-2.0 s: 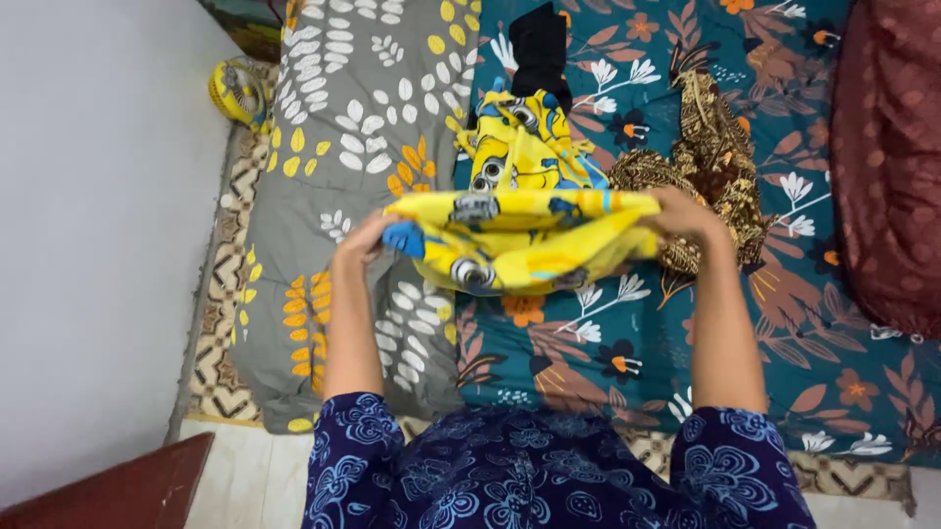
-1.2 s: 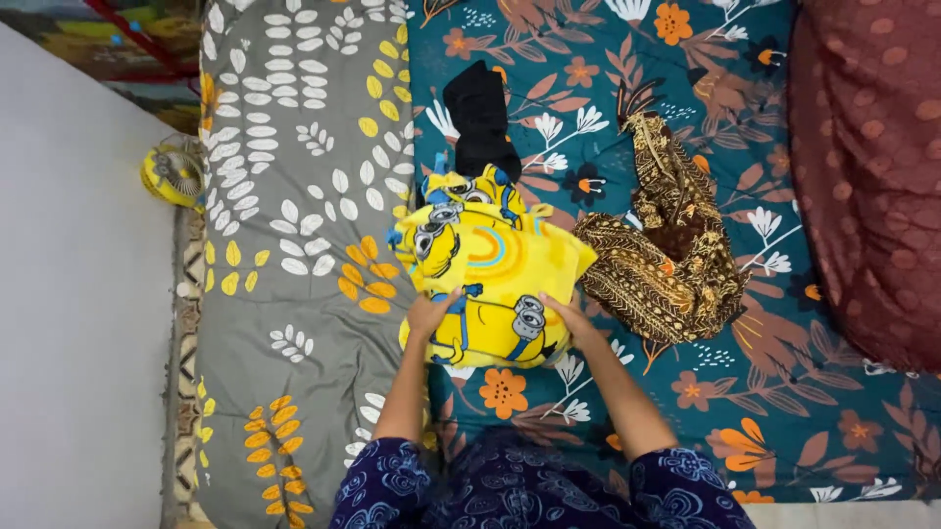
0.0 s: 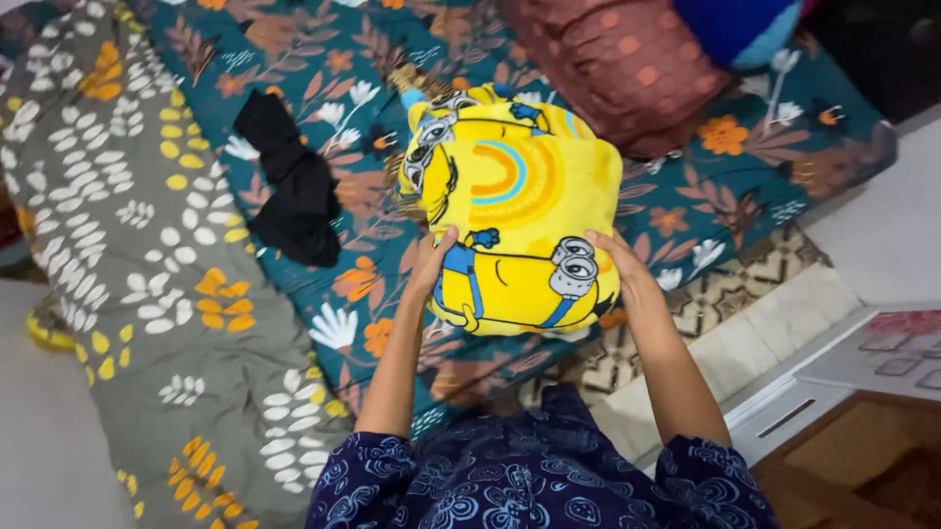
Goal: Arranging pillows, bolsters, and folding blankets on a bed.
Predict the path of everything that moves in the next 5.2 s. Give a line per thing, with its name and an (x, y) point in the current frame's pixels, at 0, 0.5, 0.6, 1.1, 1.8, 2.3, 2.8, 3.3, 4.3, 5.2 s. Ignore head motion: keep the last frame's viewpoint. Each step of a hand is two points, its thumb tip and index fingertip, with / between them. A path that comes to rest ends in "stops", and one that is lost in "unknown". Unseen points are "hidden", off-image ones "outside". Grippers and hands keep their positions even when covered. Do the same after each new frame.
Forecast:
yellow Minion fleece with rainbow print: (522, 228) (609, 175) (617, 154) (678, 83) outside outside outside stops
yellow Minion garment with blue cuffs: (493, 115) (627, 18) outside outside outside hidden hidden hidden hidden hidden
brown batik cloth: (400, 162) (400, 162) (400, 162) (400, 162) (400, 162) (400, 162) (400, 162) (400, 162) (504, 152) outside
left hand: (452, 229)/(457, 234) (598, 146)/(586, 145) (617, 121)/(602, 119) (719, 2)/(699, 6) outside outside (700, 16)/outside (517, 199)/(481, 187) (486, 207)/(497, 194) outside
right hand: (587, 234)/(580, 218) (775, 156)/(750, 133) (809, 129)/(782, 103) (895, 8)/outside outside outside outside (561, 176)/(541, 137) (555, 187)/(568, 183) outside

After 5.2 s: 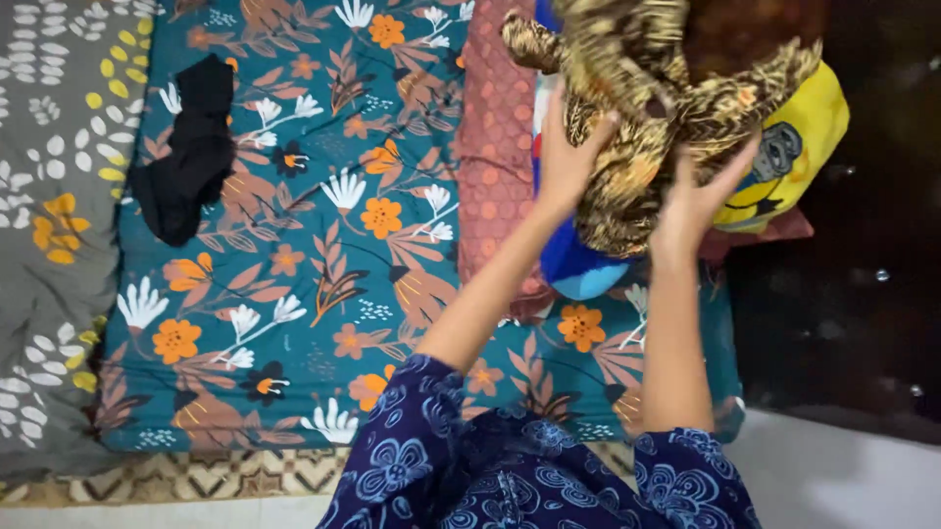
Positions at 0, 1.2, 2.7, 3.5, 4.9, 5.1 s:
brown batik cloth: (662, 118) (598, 135) (598, 135) (598, 135) hidden hidden
black cloth: (185, 150) (185, 150) (189, 180) (420, 348) hidden hidden
teal floral bedsheet: (353, 235) (353, 235) (353, 235) (353, 235) (359, 286) (359, 292)
left hand: (611, 128)/(574, 84) (376, 221)/(357, 193) (224, 229)/(227, 242) (452, 358)/(466, 339) (319, 434)/(310, 413) (312, 430)/(314, 419)
right hand: (680, 153)/(752, 144) (381, 239)/(372, 204) (235, 274)/(244, 261) (454, 373)/(465, 349) (332, 436)/(332, 409) (341, 426)/(341, 415)

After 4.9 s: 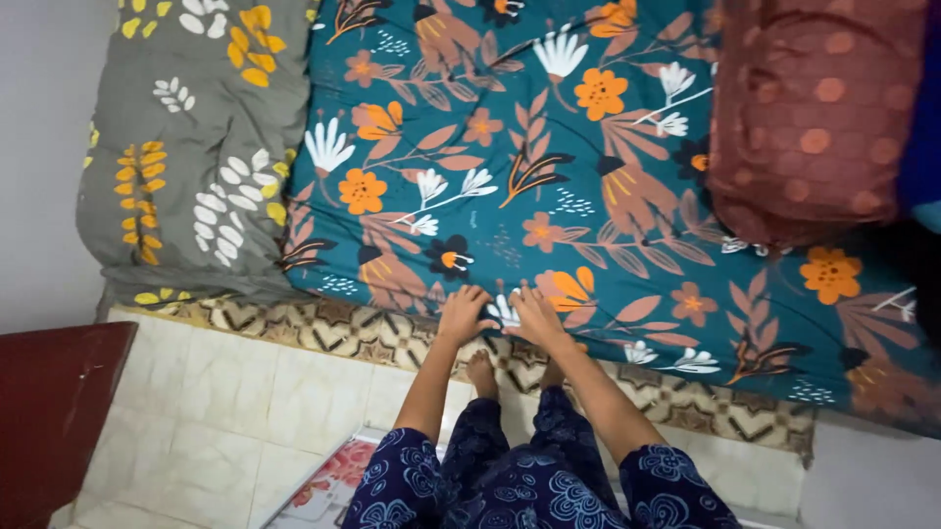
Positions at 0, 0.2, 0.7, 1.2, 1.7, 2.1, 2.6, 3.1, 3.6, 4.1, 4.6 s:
teal floral bedsheet: (537, 176) (521, 186) (528, 211) (510, 221) (505, 227) (483, 220) (419, 207) (393, 214) (394, 200) (466, 202) (516, 215)
left hand: (494, 322)/(488, 298) (478, 316)/(482, 306) (479, 339)/(479, 339) (424, 306)/(421, 303) (389, 302)/(389, 306) (390, 316)/(396, 324) (373, 306)/(379, 317) (371, 319)/(383, 307) (361, 300)/(380, 301) (414, 319)/(414, 319) (506, 346)/(506, 338)
right hand: (506, 327)/(511, 300) (508, 320)/(509, 309) (509, 352)/(509, 348) (480, 337)/(477, 316) (447, 319)/(446, 316) (445, 330)/(442, 325) (386, 308)/(389, 298) (369, 300)/(377, 292) (390, 304)/(388, 297) (441, 326)/(446, 311) (549, 348)/(550, 337)

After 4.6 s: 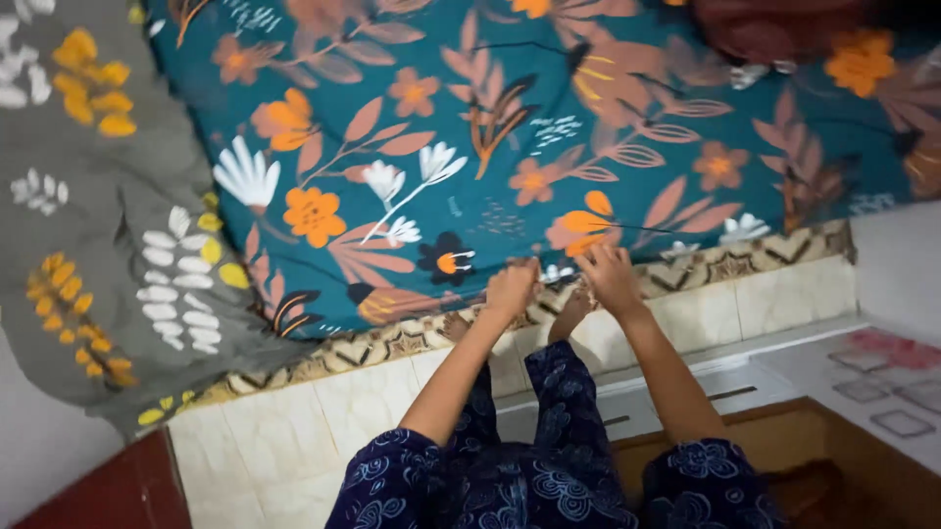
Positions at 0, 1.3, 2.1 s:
teal floral bedsheet: (500, 147) (559, 118) (528, 106)
left hand: (538, 287)/(534, 278) (643, 250)/(647, 243) (635, 256)/(639, 238)
right hand: (583, 270)/(580, 258) (710, 241)/(700, 230) (684, 256)/(682, 245)

